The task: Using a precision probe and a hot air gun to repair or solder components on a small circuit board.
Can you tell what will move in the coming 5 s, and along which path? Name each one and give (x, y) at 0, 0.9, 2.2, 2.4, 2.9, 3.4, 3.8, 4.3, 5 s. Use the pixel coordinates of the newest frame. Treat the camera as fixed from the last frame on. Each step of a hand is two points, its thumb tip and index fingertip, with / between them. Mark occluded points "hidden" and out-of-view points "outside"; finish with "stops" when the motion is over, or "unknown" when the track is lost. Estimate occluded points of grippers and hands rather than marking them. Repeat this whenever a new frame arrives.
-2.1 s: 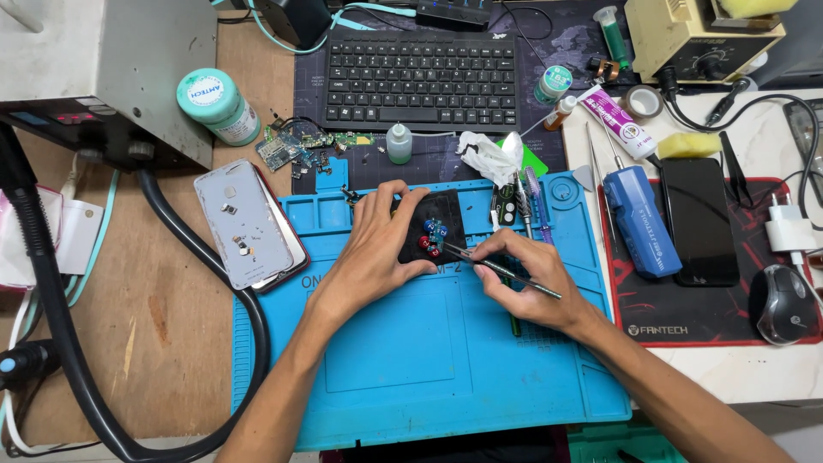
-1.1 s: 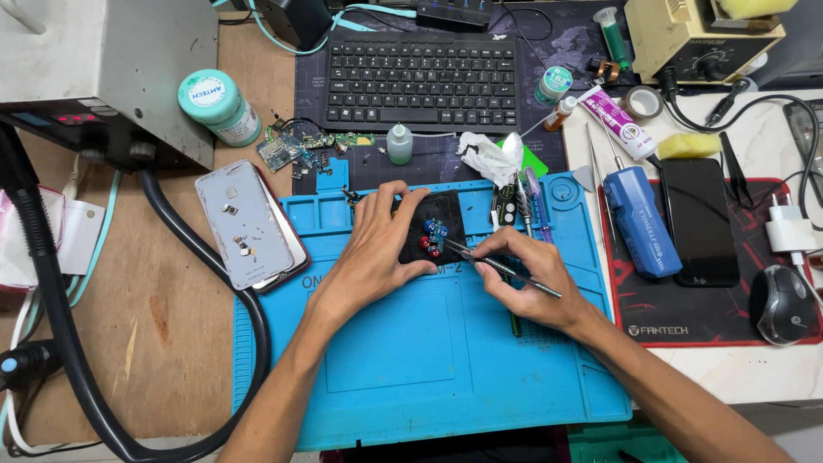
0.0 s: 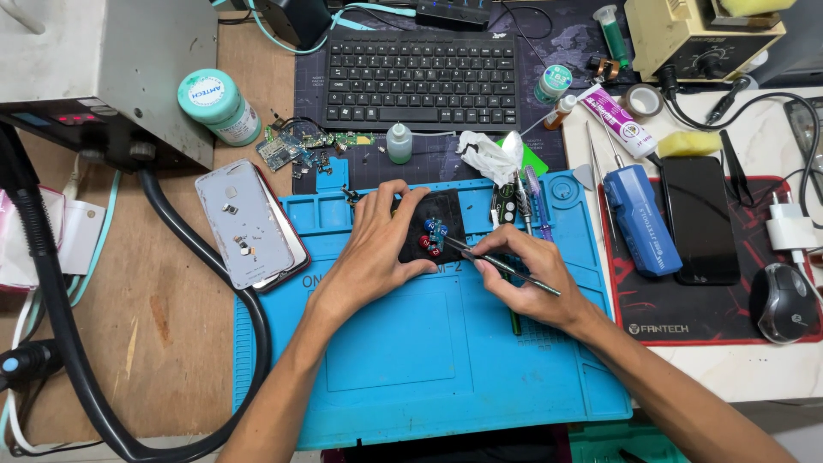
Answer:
metal tweezers: (504, 266) (519, 262) (213, 218) (238, 213) (268, 243) (489, 227) (537, 206) (557, 221) (529, 138)
black hot air gun with hose: (8, 149) (8, 149) (8, 149) (8, 149) outside outside (209, 204) (372, 210) (384, 177)
left hand: (430, 270)/(428, 193) (430, 270)/(423, 191) outside/(70, 157) outside/(68, 158) outside outside (6, 258)/(86, 192) (350, 184)/(349, 175) (413, 128)/(392, 154)
right hand: (483, 262)/(475, 250) (492, 253)/(488, 241) (152, 213)/(152, 208) (181, 207)/(178, 202) (218, 243)/(222, 243) (450, 226)/(442, 204) (496, 213)/(484, 198) (512, 201)/(518, 194) (505, 109)/(501, 132)

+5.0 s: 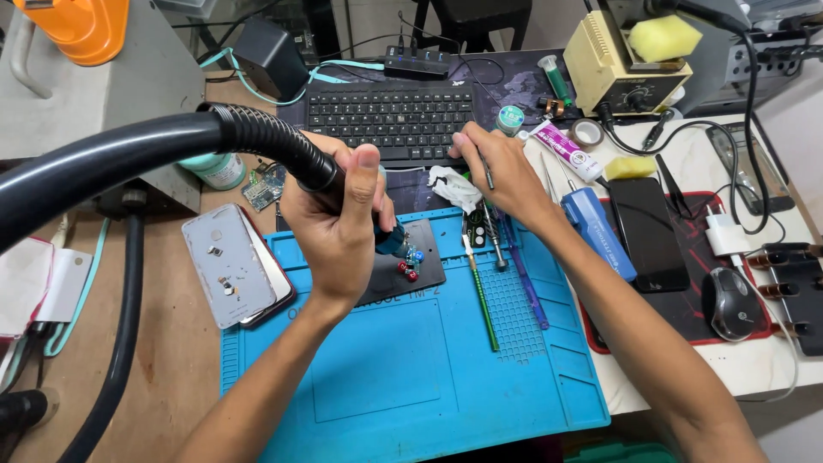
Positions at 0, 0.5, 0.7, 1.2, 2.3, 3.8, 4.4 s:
metal tweezers: (484, 162) (513, 197) (512, 233) (500, 256) (500, 257) (483, 257) (443, 237)
black hot air gun with hose: (350, 197) (353, 203) (369, 208) (376, 209) (374, 216) (335, 197) (307, 191)
left hand: (370, 153)/(355, 176) (389, 167)/(371, 188) (414, 181)/(392, 199) (423, 182)/(399, 205) (418, 179)/(420, 226) (378, 148)/(385, 195) (338, 134)/(326, 183)
right hand: (459, 138)/(459, 158) (490, 158)/(472, 158) (485, 217)/(482, 195) (474, 246)/(476, 229) (474, 243)/(472, 226) (442, 271)/(447, 251) (418, 285)/(432, 250)

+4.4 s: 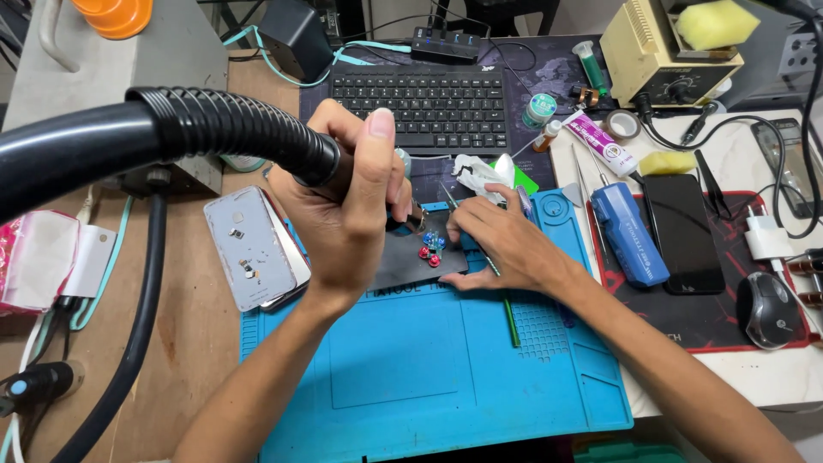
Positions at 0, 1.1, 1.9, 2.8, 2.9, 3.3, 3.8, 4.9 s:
metal tweezers: (471, 231) (469, 221) (543, 223) (558, 211) stops
black hot air gun with hose: (347, 180) (332, 167) (420, 175) (451, 171) (448, 171) (453, 171) (446, 167) (445, 167)
dark circuit board holder plate with colored knobs: (417, 251) (419, 239) (478, 225) stops
left hand: (387, 120)/(370, 172) (366, 103)/(354, 160) (475, 139)/(437, 193) (507, 137)/(464, 195) (504, 135)/(464, 193) (508, 141)/(471, 190) (500, 134)/(459, 187) (498, 132)/(455, 187)
right hand: (443, 280)/(459, 244) (441, 280)/(463, 225) (512, 206)/(492, 199) (525, 203)/(518, 197) stops

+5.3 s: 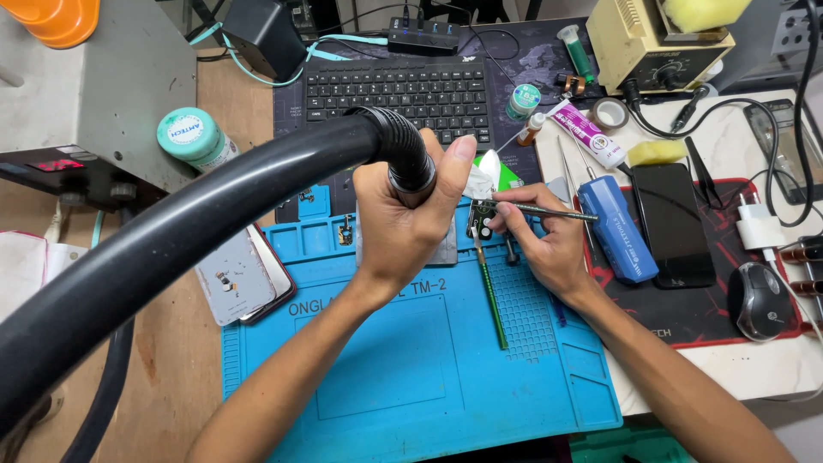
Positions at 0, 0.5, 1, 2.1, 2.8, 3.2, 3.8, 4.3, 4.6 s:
metal tweezers: (538, 210) (536, 210) (537, 210) (501, 238) (494, 237) (484, 237) stops
black hot air gun with hose: (413, 184) (418, 181) (405, 177) (397, 178) (383, 170) stops
left hand: (468, 145)/(421, 204) (474, 147)/(421, 204) (460, 140)/(416, 199) (453, 137)/(420, 203) (441, 127)/(404, 198) stops
right hand: (505, 205)/(496, 198) (504, 204)/(496, 197) (505, 204)/(496, 197) (472, 239)/(472, 232) (470, 242)/(472, 231) (463, 247)/(468, 234) stops

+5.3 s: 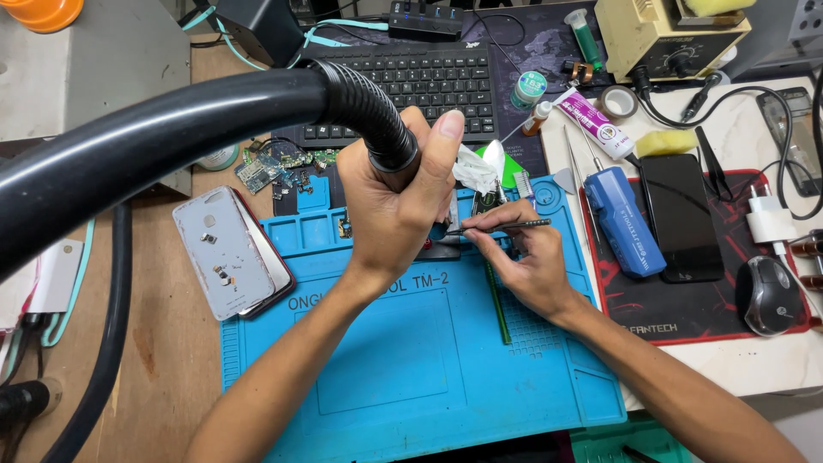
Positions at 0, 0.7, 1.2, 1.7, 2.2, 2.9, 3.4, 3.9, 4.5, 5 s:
metal tweezers: (498, 226) (496, 226) (495, 227) (495, 226) (495, 226) (495, 226) (492, 229) (493, 228) (513, 217) (496, 228)
left hand: (456, 122)/(412, 188) (456, 120)/(419, 190) (456, 121)/(419, 190) (457, 123)/(421, 190) (457, 124)/(421, 191) (460, 122)/(419, 191) (455, 119)/(421, 190) (456, 122)/(419, 190) (467, 129)/(433, 196) (461, 125)/(423, 193)
right hand: (471, 237)/(477, 225) (468, 235)/(474, 224) (468, 236)/(474, 225) (469, 235)/(476, 224) (468, 234)/(474, 224) (469, 234)/(475, 224) (465, 238)/(470, 225) (465, 238)/(470, 225) (484, 221)/(496, 212) (468, 237)/(474, 226)

